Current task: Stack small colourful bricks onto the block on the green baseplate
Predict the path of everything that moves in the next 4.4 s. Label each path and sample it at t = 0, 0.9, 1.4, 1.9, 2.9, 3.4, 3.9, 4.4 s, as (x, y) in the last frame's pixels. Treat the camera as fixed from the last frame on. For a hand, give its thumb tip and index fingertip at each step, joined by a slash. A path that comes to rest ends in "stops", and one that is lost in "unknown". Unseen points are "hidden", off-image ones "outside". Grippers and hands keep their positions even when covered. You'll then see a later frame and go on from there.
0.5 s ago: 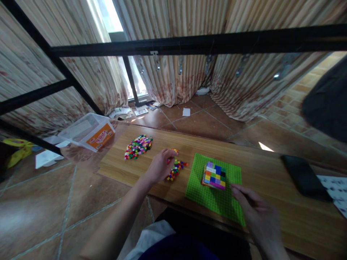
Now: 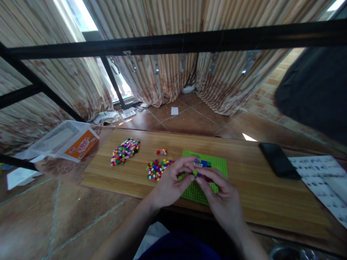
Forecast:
small purple brick: (196, 174) (199, 179) (203, 176) (203, 160) hidden hidden hidden hidden
left hand: (196, 178)/(198, 160) (198, 181)/(204, 175) (202, 179)/(205, 170) (192, 157)/(195, 155) (204, 162)/(205, 156) (171, 158)/(171, 156) (152, 170)/(154, 164) (156, 166)/(158, 164)
right hand: (199, 180)/(194, 172) (202, 186)/(198, 181) (205, 183)/(201, 180) (203, 162)/(203, 159) (201, 164)/(203, 159) (227, 175)/(228, 173) (228, 184)/(230, 182) (222, 185)/(223, 184)

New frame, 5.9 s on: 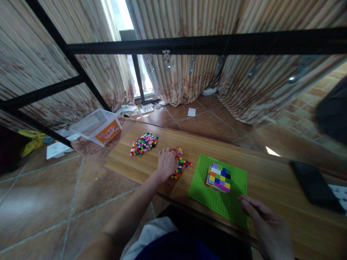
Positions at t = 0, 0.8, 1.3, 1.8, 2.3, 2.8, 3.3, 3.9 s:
small red brick: hidden (217, 191) (228, 188) (225, 167) stops
left hand: (175, 158)/(176, 158) (219, 193)/(221, 196) (225, 189)/(225, 192) (213, 162)/(215, 159) (224, 167)/(223, 160) (224, 167)/(222, 160) (173, 151)/(174, 148) (173, 150)/(175, 151)
right hand: (243, 200)/(240, 198) (219, 197)/(216, 189) (230, 192)/(227, 186) (225, 169)/(223, 166) (224, 170)/(222, 166) (223, 171)/(223, 166) (248, 189)/(247, 186) (246, 197)/(244, 195)

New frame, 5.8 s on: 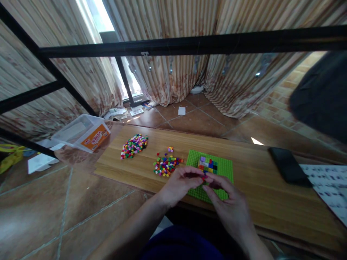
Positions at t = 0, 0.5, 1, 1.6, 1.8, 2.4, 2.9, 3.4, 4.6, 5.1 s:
small red brick: (204, 178) (213, 178) (214, 160) (212, 160) hidden hidden hidden hidden (210, 161) (210, 161)
left hand: (207, 181)/(206, 176) (213, 181)/(212, 177) (204, 156)/(207, 153) (211, 159)/(213, 153) (213, 161)/(213, 154) (213, 161)/(213, 156) (212, 160)/(213, 156) (212, 160)/(214, 157) (142, 164)/(146, 160) (142, 164)/(146, 160)
right hand: (205, 186)/(205, 177) (214, 183)/(212, 178) (215, 162)/(213, 160) (213, 163)/(212, 160) (213, 162)/(212, 160) (214, 163)/(213, 159) (216, 158)/(212, 156) (214, 158)/(210, 158) (172, 177)/(170, 175) (174, 168)/(172, 167)

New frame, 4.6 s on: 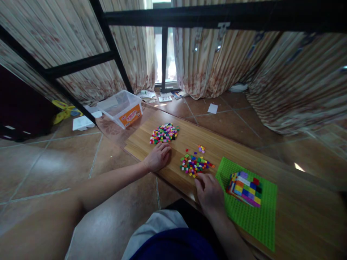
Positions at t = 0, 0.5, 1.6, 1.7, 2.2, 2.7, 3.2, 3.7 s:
small lime green brick: hidden hidden (204, 170) (210, 181) (283, 211) (266, 184) (260, 180) hidden
left hand: (169, 154)/(173, 151) (169, 154)/(173, 151) (169, 153)/(173, 150) (168, 153)/(173, 150) (170, 150)/(172, 148) (238, 167)/(244, 163) (259, 176)/(260, 170) (256, 180)/(258, 172)
right hand: (198, 178)/(196, 175) (204, 170)/(201, 168) (206, 174)/(202, 171) (211, 185)/(207, 179) (287, 217)/(277, 205) (268, 187)/(261, 180) (260, 183)/(255, 178) (259, 183)/(255, 178)

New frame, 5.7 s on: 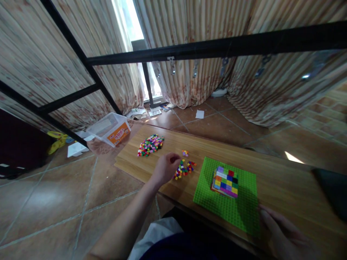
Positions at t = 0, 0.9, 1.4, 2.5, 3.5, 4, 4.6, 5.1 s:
small lime green brick: hidden (237, 209) (244, 177) hidden hidden hidden hidden hidden
left hand: (181, 161)/(183, 162) (241, 210)/(237, 201) (225, 168)/(226, 167) (240, 175)/(242, 169) (170, 164)/(171, 162) (168, 168)/(173, 166) (175, 170)/(177, 167) (223, 218)/(229, 208)
right hand: (261, 213)/(258, 210) (238, 216)/(235, 206) (245, 179)/(243, 176) (235, 177)/(235, 173) unknown

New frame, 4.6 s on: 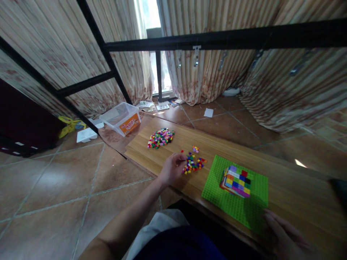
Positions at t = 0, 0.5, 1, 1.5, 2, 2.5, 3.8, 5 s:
small lime green brick: hidden (231, 208) (232, 203) (237, 173) (233, 169) hidden hidden hidden
left hand: (186, 164)/(188, 161) (235, 214)/(242, 206) (233, 207)/(245, 196) (223, 174)/(227, 169) (228, 170)/(232, 167) (230, 168)/(232, 166) (227, 164)/(231, 165) (188, 162)/(190, 163)
right hand: (267, 218)/(264, 214) (237, 212)/(233, 206) (236, 207)/(230, 201) (239, 175)/(236, 173) (237, 172)/(236, 169) (238, 170)/(240, 167) (241, 169)/(240, 166) unknown

